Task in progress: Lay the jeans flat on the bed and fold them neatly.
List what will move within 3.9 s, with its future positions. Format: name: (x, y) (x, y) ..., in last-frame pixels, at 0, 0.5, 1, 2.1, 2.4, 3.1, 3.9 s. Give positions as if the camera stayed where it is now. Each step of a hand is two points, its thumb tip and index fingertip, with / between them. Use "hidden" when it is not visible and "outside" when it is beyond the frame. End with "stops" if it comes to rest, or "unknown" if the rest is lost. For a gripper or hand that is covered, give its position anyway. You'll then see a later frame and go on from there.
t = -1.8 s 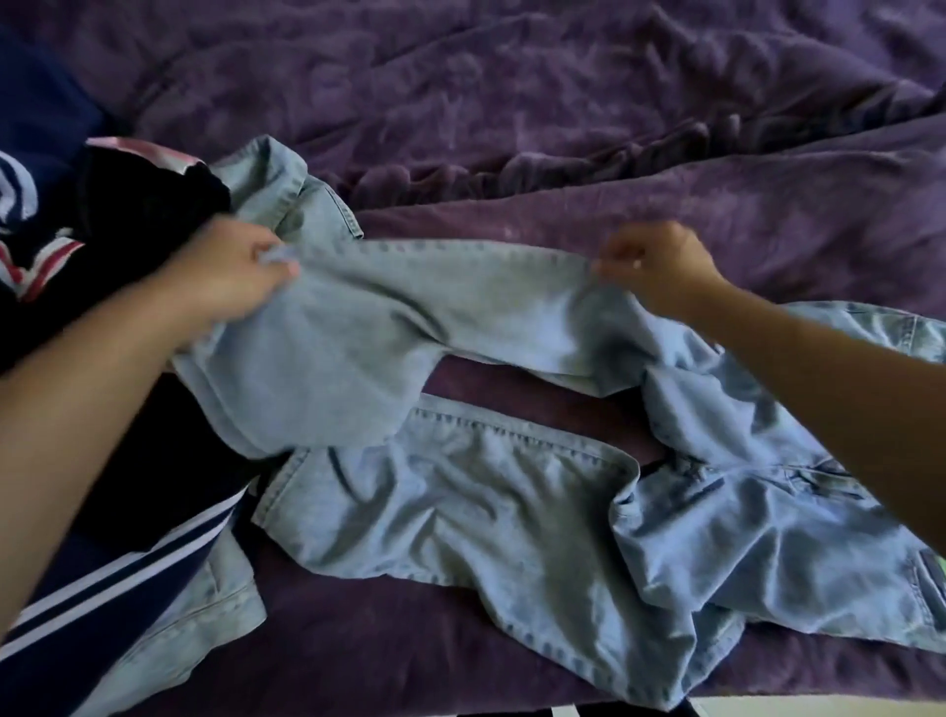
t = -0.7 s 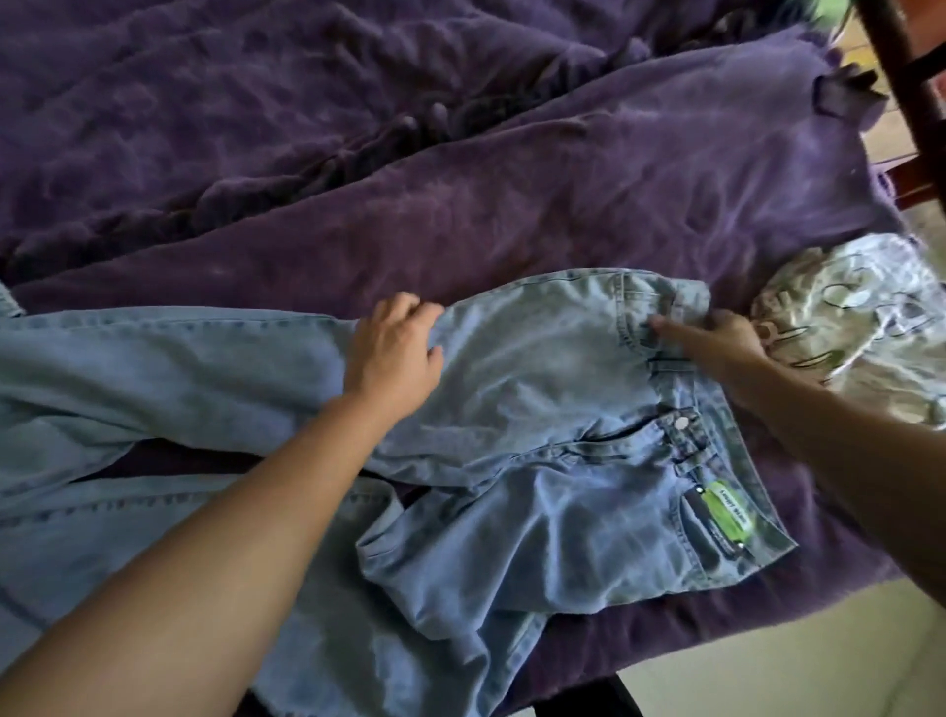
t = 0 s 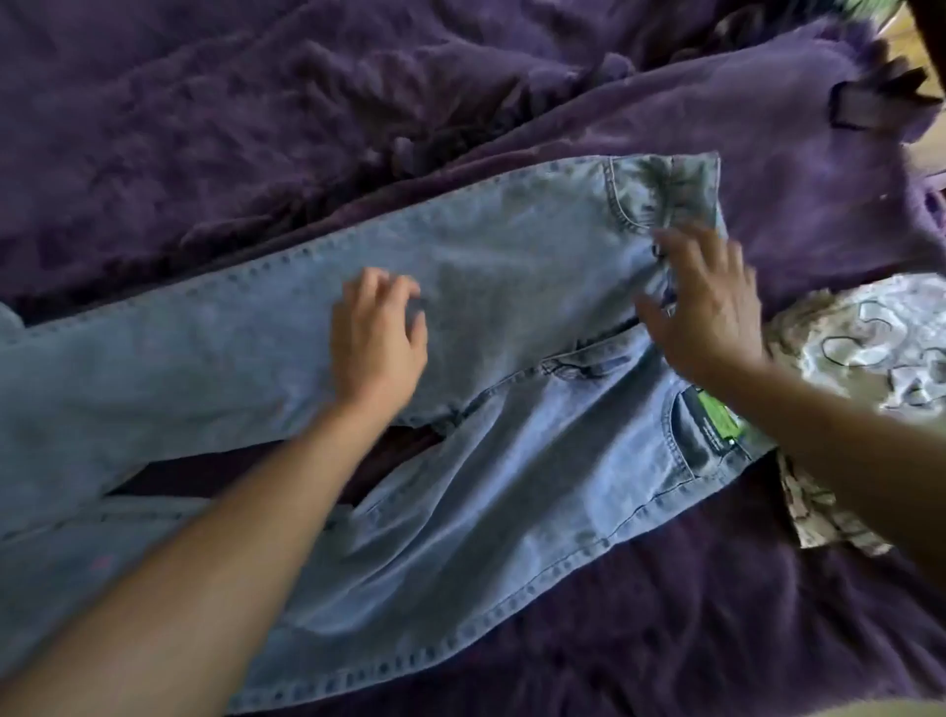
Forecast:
light blue jeans: (466, 362) (448, 391) (417, 419) (352, 329) (308, 360) (81, 353) (232, 367)
left hand: (414, 314)/(411, 299) (454, 596)/(456, 533) (327, 615)/(340, 615) (158, 610)/(145, 544) (62, 652)/(94, 555) outside outside
right hand: (641, 292)/(656, 235) (688, 518)/(671, 438) (815, 543)/(785, 511) (392, 409)/(370, 387) (193, 430)/(215, 415) outside (125, 436)/(141, 371)

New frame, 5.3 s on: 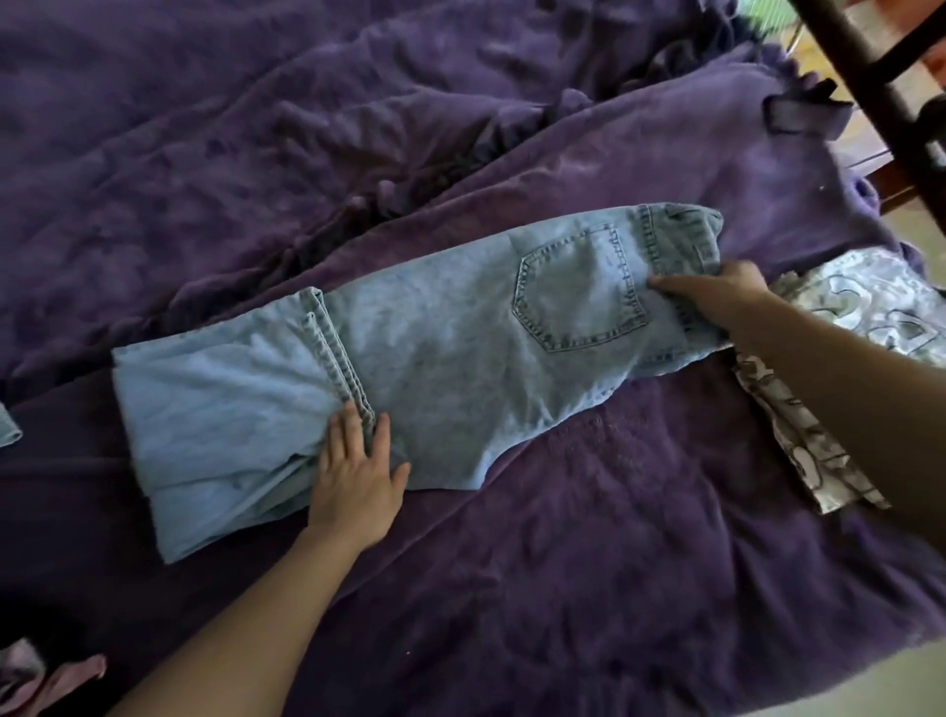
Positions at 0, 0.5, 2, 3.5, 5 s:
light blue jeans: (443, 370) (283, 410) (50, 472) (332, 511) outside
left hand: (407, 454)/(377, 405) (373, 498)/(362, 441) (188, 466)/(207, 444) (345, 423)/(323, 385) (731, 602)/(689, 573)
right hand: (646, 279)/(675, 282) (369, 364)/(377, 310) (231, 347)/(271, 299) (456, 419)/(492, 344) (865, 472)/(836, 439)

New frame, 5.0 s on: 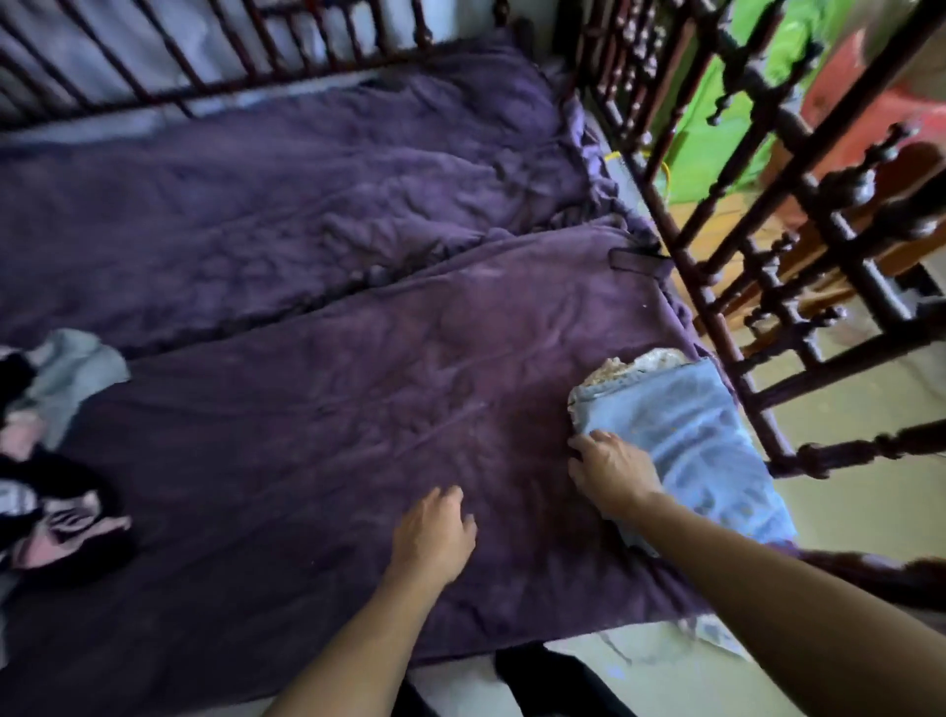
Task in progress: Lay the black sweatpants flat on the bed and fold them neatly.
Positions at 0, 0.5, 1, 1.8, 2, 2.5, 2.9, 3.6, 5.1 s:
light blue jeans: (695, 444) (640, 463) stops
black sweatpants with pink side stripes: (44, 480) (44, 480) (44, 480) outside outside outside outside outside outside
black lettered T-shirt with red-striped white sleeves: (15, 510) (15, 510) (15, 510) outside outside outside outside outside outside
left hand: (470, 505)/(461, 494) outside outside outside outside outside unknown
right hand: (571, 455)/(572, 441) (194, 597)/(217, 584) outside outside outside outside outside outside outside

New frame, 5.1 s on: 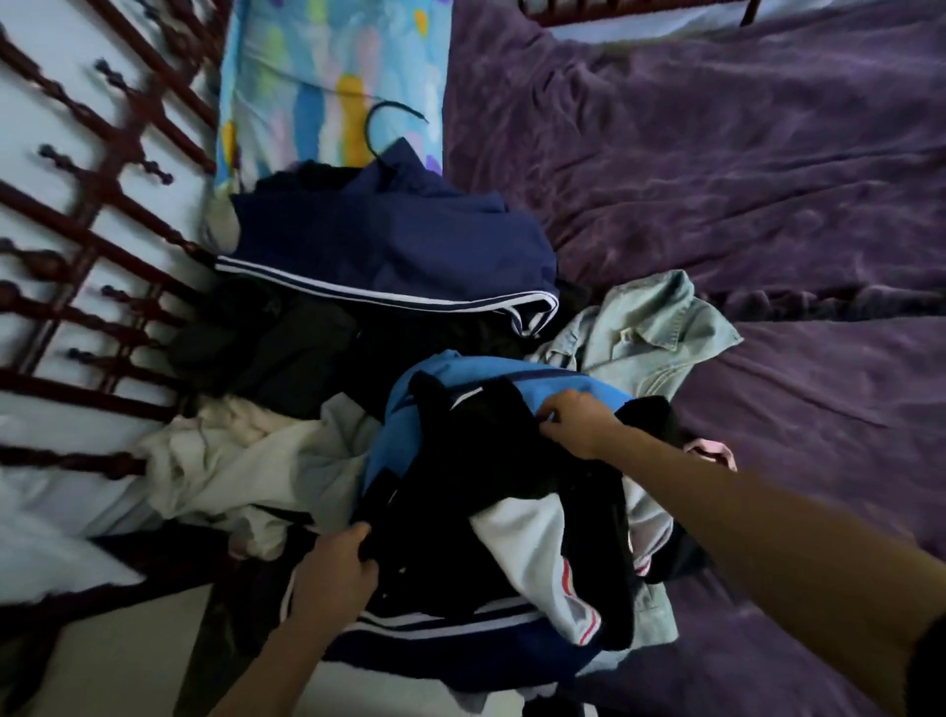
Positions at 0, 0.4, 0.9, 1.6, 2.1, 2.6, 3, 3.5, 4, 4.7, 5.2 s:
black sweatpants with pink side stripes: (473, 458) (518, 483) (364, 411) (618, 502) hidden outside outside outside outside outside outside
left hand: (369, 552)/(373, 544) (528, 437)/(530, 443) (69, 155)/(150, 224) unknown
right hand: (541, 428)/(539, 420) (559, 450)/(553, 442) (599, 391)/(613, 391) unknown

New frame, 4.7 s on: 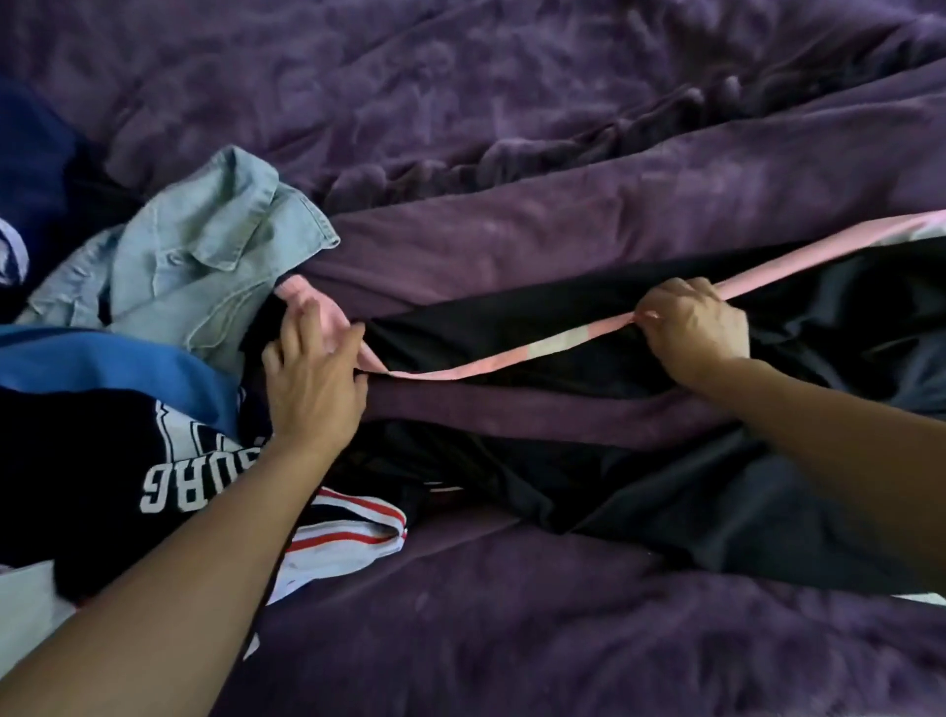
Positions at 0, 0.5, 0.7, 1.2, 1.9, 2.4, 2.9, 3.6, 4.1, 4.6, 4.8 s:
black sweatpants with pink side stripes: (769, 355) (683, 344) (670, 331) (731, 343) (740, 413) (728, 424) (727, 423) (612, 404) (609, 427) (696, 407) (705, 406)
black lettered T-shirt with red-striped white sleeves: (155, 480) (155, 480) (155, 480) (125, 514) (101, 527) stops
left hand: (357, 384)/(351, 340) (295, 261)/(266, 236) (351, 378)/(319, 355) (88, 559)/(112, 505) (368, 449)/(382, 444) (198, 572)/(227, 529) (296, 507)/(285, 487) (365, 540)/(318, 498) (33, 498)/(13, 426) (514, 550)/(521, 506) (698, 600)/(710, 576)
right hand: (641, 314)/(642, 311) (625, 211)/(630, 189) (517, 394)/(523, 356) (610, 368)/(596, 348) (628, 524)/(619, 510) (500, 653)/(486, 584) (617, 488)/(618, 468) (516, 487)/(515, 429) (586, 484)/(585, 471) (659, 575)/(659, 524) (880, 597)/(876, 521)

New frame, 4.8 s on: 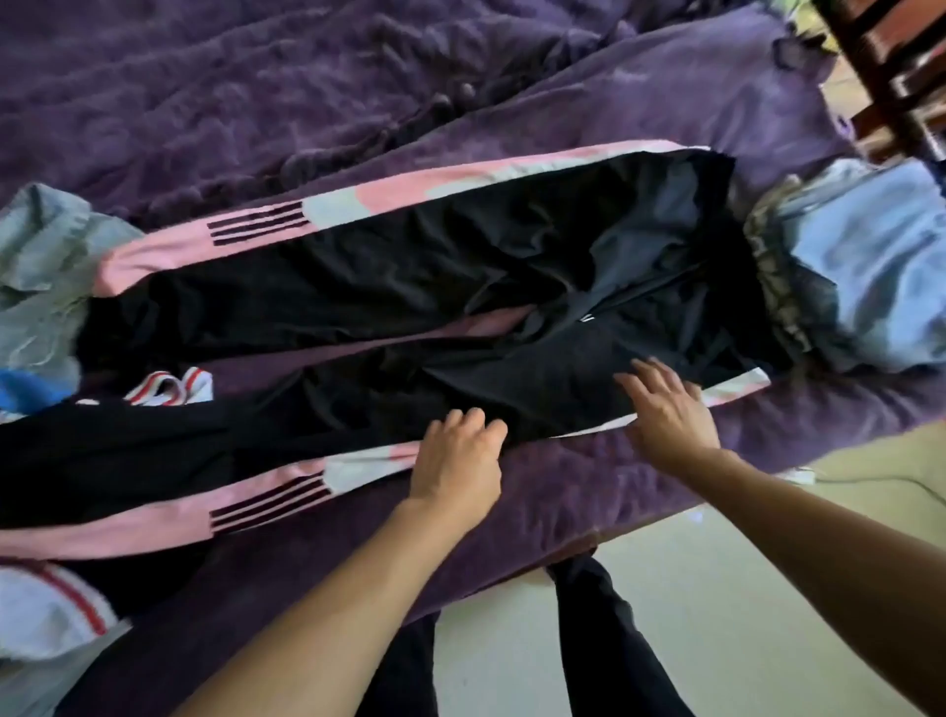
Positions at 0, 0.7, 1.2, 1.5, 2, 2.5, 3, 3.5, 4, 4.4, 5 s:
black sweatpants with pink side stripes: (458, 303) (540, 276) (510, 252) (496, 253) (472, 238) (387, 235) (391, 232) (361, 235) (462, 222) (494, 253) (511, 254)
left hand: (489, 449)/(498, 431) (519, 436)/(518, 421) (433, 193)/(421, 197) (445, 219)/(423, 204) (298, 451)/(255, 407) (152, 457)/(143, 439) (147, 289)/(112, 219) (29, 276)/(31, 275) (243, 152)/(228, 144) (437, 293)/(425, 261) (465, 296)/(452, 259)
right hand: (632, 421)/(619, 369) (771, 345)/(767, 346) (685, 144)/(691, 142) (672, 165)/(683, 161) (514, 285)/(500, 272) (332, 260)/(332, 267) (297, 237)/(302, 230) (271, 261)/(284, 216) (374, 250)/(388, 232) (532, 292)/(536, 275) (675, 205)/(707, 222)

